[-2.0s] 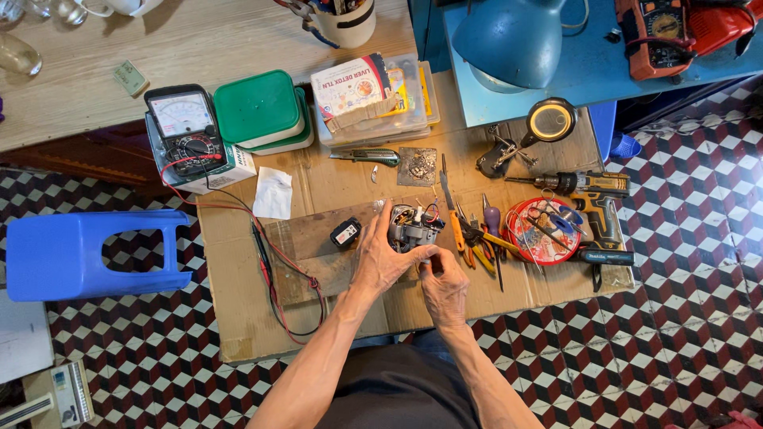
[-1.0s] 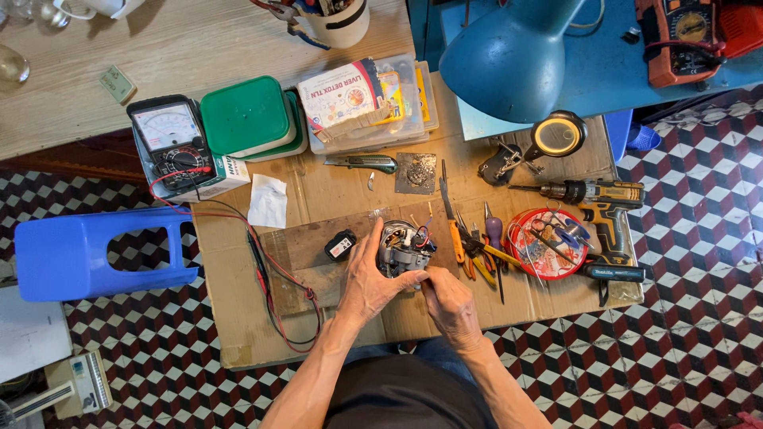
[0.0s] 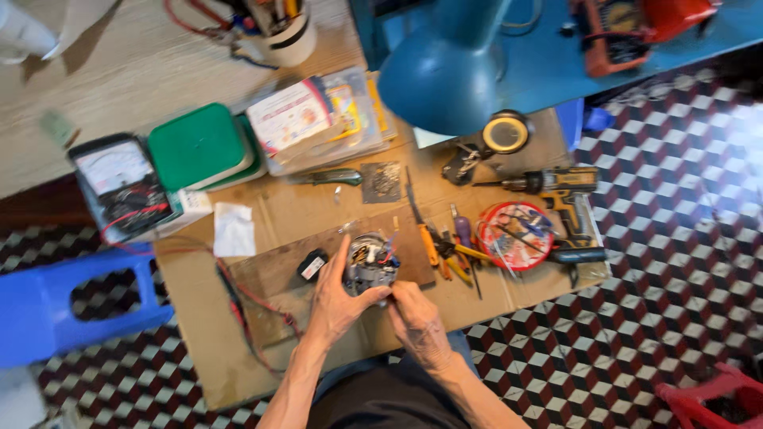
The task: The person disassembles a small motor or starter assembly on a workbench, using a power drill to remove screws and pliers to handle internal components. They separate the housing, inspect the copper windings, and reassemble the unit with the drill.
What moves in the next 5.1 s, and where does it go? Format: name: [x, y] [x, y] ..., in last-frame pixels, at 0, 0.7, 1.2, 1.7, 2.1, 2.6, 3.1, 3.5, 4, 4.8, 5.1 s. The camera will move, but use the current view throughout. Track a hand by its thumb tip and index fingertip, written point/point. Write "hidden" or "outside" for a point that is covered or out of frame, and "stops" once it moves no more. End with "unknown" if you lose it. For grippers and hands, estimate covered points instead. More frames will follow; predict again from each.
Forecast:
small grey electric fan motor: [371, 265] [370, 260] [374, 260] [376, 260] [378, 264] [379, 260] [380, 260] [381, 259] [381, 260] [386, 262] [387, 260]
left hand: [387, 292]/[344, 237] [382, 281]/[343, 230] [389, 279]/[348, 229] [391, 284]/[349, 230] [354, 300]/[347, 280] [361, 291]/[360, 281] [358, 294]/[361, 281] [362, 289]/[358, 281] [363, 293]/[360, 284] [367, 293]/[363, 286] [369, 292]/[366, 286]
right hand: [392, 303]/[391, 290] [390, 291]/[392, 283] [397, 292]/[398, 283] [405, 285]/[407, 276] [403, 290]/[406, 278] [405, 283]/[407, 275] [405, 281]/[408, 272] [405, 283]/[406, 274] [408, 280]/[407, 274] [413, 281]/[411, 274] [424, 268]/[419, 267]

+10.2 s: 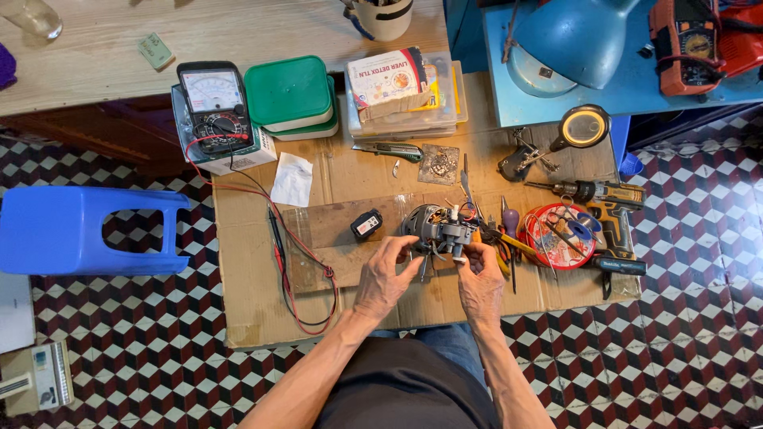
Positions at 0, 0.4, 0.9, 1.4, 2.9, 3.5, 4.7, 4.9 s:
left hand: [419, 262]/[412, 242] [424, 255]/[422, 243] stops

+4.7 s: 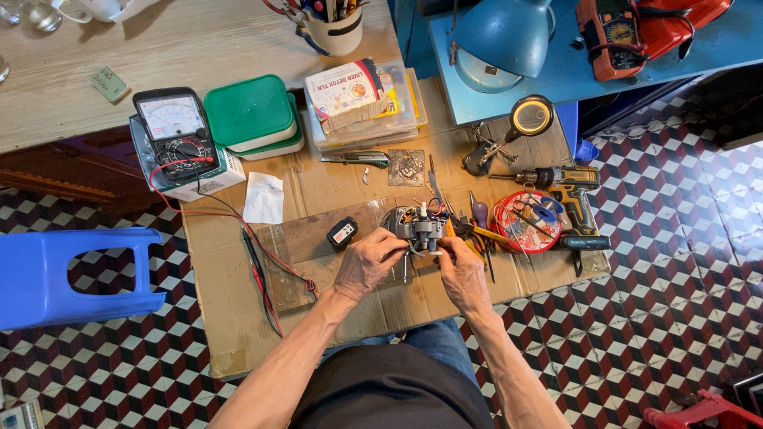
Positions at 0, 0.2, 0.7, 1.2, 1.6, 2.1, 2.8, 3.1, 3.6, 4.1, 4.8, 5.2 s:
small grey electric fan motor: [416, 228] [415, 228] [416, 229] [417, 229] [416, 230] [421, 229] [413, 234] [425, 232] [434, 225] [419, 208] [403, 238] [405, 239]
left hand: [402, 253]/[405, 245] [403, 252]/[401, 245] [404, 253]/[402, 245] [407, 253]/[404, 246] [406, 257]/[403, 248] [411, 255]/[406, 249] [399, 268]/[378, 213] [418, 263]/[410, 205] [434, 252]/[412, 199] [437, 231]/[395, 196] [407, 240]/[396, 239] [404, 236]/[399, 237]
right hand: [442, 250]/[442, 242] [440, 249]/[440, 241] [443, 248]/[441, 241] [450, 240]/[437, 247] [442, 244]/[440, 257] [447, 243]/[444, 253] [453, 244]/[448, 254] [452, 245]/[448, 255] [470, 223]/[470, 232] [453, 211]/[446, 213] [429, 217]/[421, 218] [427, 217]/[420, 219]

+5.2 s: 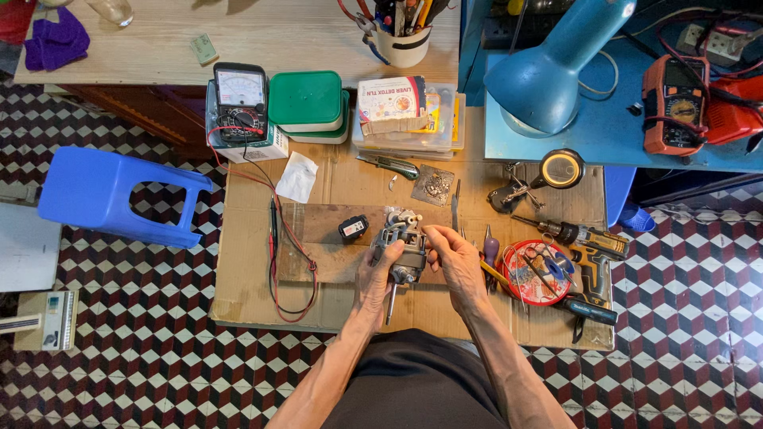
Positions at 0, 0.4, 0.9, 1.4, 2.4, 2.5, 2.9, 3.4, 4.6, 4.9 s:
small grey electric fan motor: [402, 249] [398, 247] [395, 247] [393, 247] [392, 247] [392, 248] [395, 248] [391, 249] [375, 252] [378, 252]
left hand: [398, 246]/[398, 246] [393, 244]/[395, 245] [391, 244]/[395, 247] [385, 245]/[388, 249] [385, 246]/[385, 245] [386, 248]/[385, 244] [391, 249]/[387, 243] [387, 250]/[382, 242] [337, 238]/[388, 242] [342, 240]/[385, 246]
right hand: [429, 236]/[424, 235] [423, 236]/[420, 232] [419, 234]/[418, 239] [414, 234]/[414, 228] [425, 238]/[420, 240] [420, 244]/[418, 248] [422, 244]/[420, 247] [419, 246]/[417, 252] [418, 242]/[408, 246] [408, 247]/[407, 250]

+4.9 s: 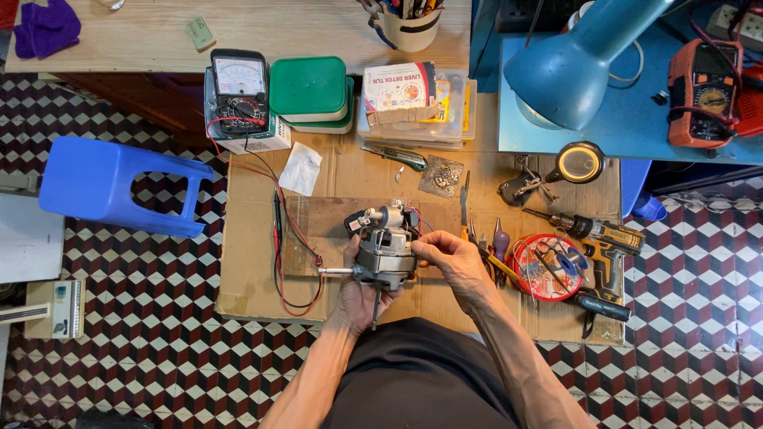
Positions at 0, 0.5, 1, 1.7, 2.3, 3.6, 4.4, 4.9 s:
small grey electric fan motor: [386, 250] [387, 249] [388, 247] [391, 250] [396, 253] [398, 253] [417, 252] [410, 258]
left hand: [349, 238]/[393, 244] [350, 238]/[395, 245] [353, 235]/[395, 243] [357, 238]/[397, 244] [362, 242]/[398, 247] [390, 256]/[395, 246] [424, 288]/[398, 230] [414, 289]/[398, 231]
right hand: [417, 245]/[415, 247] [422, 240]/[416, 241] [418, 235]/[415, 240] [427, 238]/[421, 242] [426, 240]/[421, 241] [450, 225]/[427, 231] [420, 257]/[428, 244] [410, 264]/[424, 243]

